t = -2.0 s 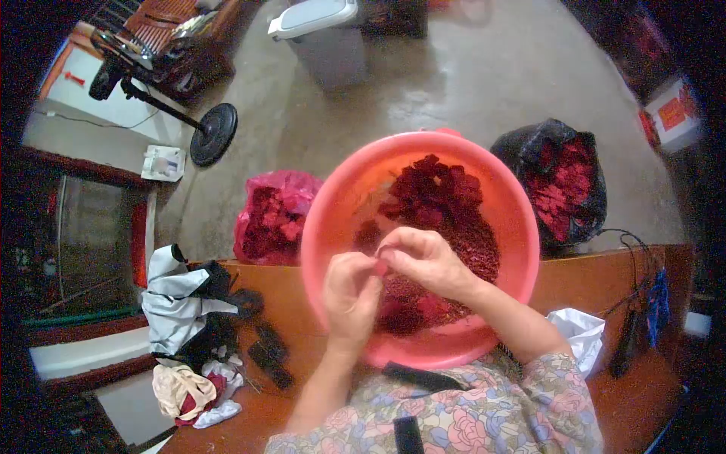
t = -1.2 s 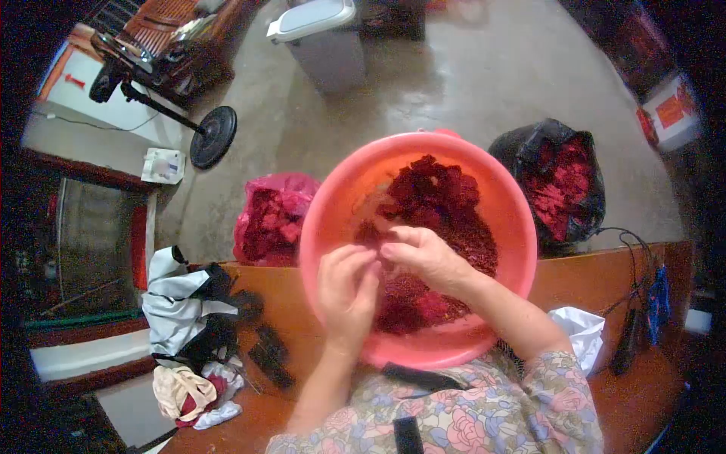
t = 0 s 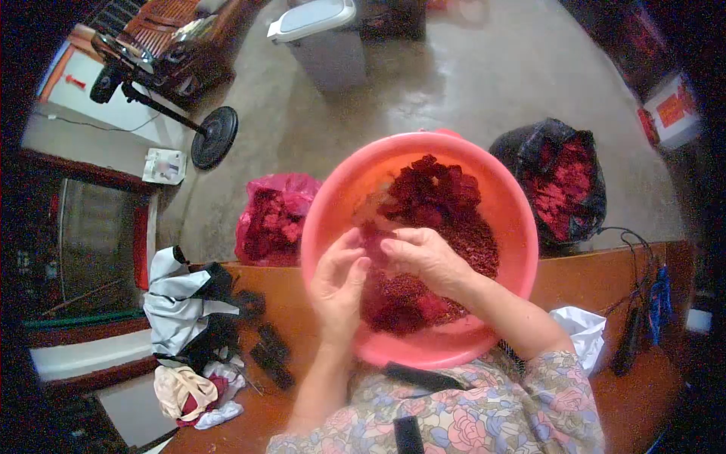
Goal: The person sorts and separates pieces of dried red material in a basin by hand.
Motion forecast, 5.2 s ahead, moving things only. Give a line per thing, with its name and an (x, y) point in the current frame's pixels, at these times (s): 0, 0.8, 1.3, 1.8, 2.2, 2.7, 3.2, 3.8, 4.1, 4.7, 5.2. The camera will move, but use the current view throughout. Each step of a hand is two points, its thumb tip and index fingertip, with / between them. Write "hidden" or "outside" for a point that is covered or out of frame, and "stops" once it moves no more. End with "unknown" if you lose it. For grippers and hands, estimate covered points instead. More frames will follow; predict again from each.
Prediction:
small thin red piece: (373, 247) (373, 250) (376, 258) (369, 273) (369, 272) (380, 268) (371, 271) stops
left hand: (365, 260)/(362, 253) (373, 262)/(365, 256) (380, 265)/(370, 249) (370, 271)/(363, 267) (371, 270)/(365, 268) (372, 274)/(369, 273) (373, 271)/(364, 265) (370, 271)/(364, 268) (371, 269)/(367, 265) (374, 274)/(367, 271) (365, 268)/(362, 266)
right hand: (386, 240)/(376, 250) (382, 248)/(381, 256) (389, 260)/(386, 253) (385, 269)/(383, 261) (384, 272)/(385, 263) (389, 271)/(385, 261) (389, 273)/(387, 267) (387, 275)/(383, 267) (390, 270)/(386, 260) stops

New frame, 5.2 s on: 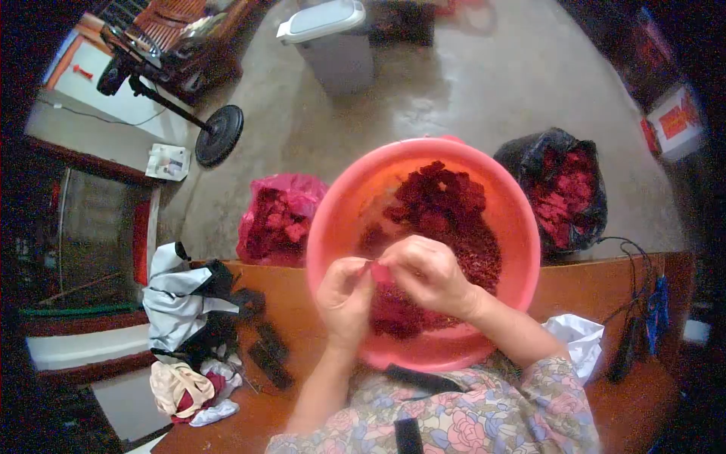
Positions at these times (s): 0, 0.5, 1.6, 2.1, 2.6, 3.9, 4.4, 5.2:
small thin red piece: (380, 272) (382, 263) (392, 262) (396, 261) (398, 266) (375, 275) (366, 261) (365, 266)
left hand: (371, 270)/(368, 267) (375, 267)/(377, 260) (378, 273)/(379, 261) (380, 278)/(381, 264) (386, 283)/(384, 263) (366, 275)/(369, 258) (360, 257)/(363, 255) (366, 260)/(366, 256)
right hand: (392, 272)/(390, 261) (394, 265)/(389, 255) (394, 258)/(392, 250) (395, 259)/(391, 251) (395, 263)/(394, 255) (391, 278)/(384, 265) outside outside

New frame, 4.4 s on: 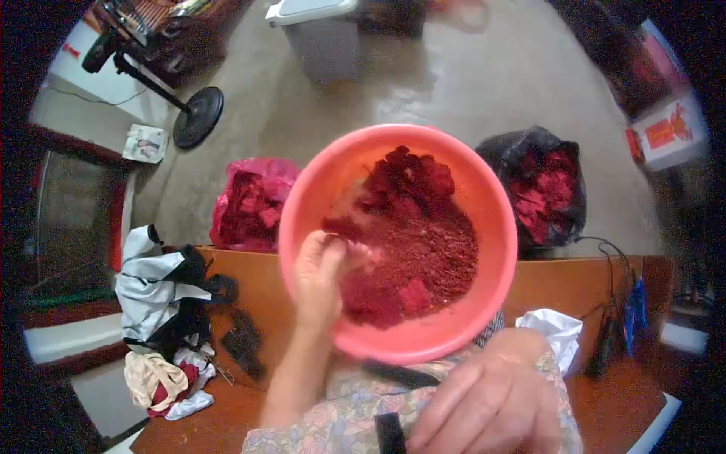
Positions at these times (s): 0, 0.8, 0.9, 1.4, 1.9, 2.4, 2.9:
small thin red piece: (344, 245) (343, 250) (348, 248) (374, 252) (382, 245) (380, 237) (388, 235)
left hand: (338, 241)/(341, 239) (344, 244)/(344, 240) (348, 246)/(346, 243) (369, 256)/(370, 252) (377, 256)/(378, 243) (359, 249)/(351, 241) (364, 247)/(358, 238)
right hand: outside outside (557, 385)/(564, 382) (384, 247)/(382, 248) (387, 241)/(386, 254) (391, 236)/(387, 247) (401, 231)/(396, 227)

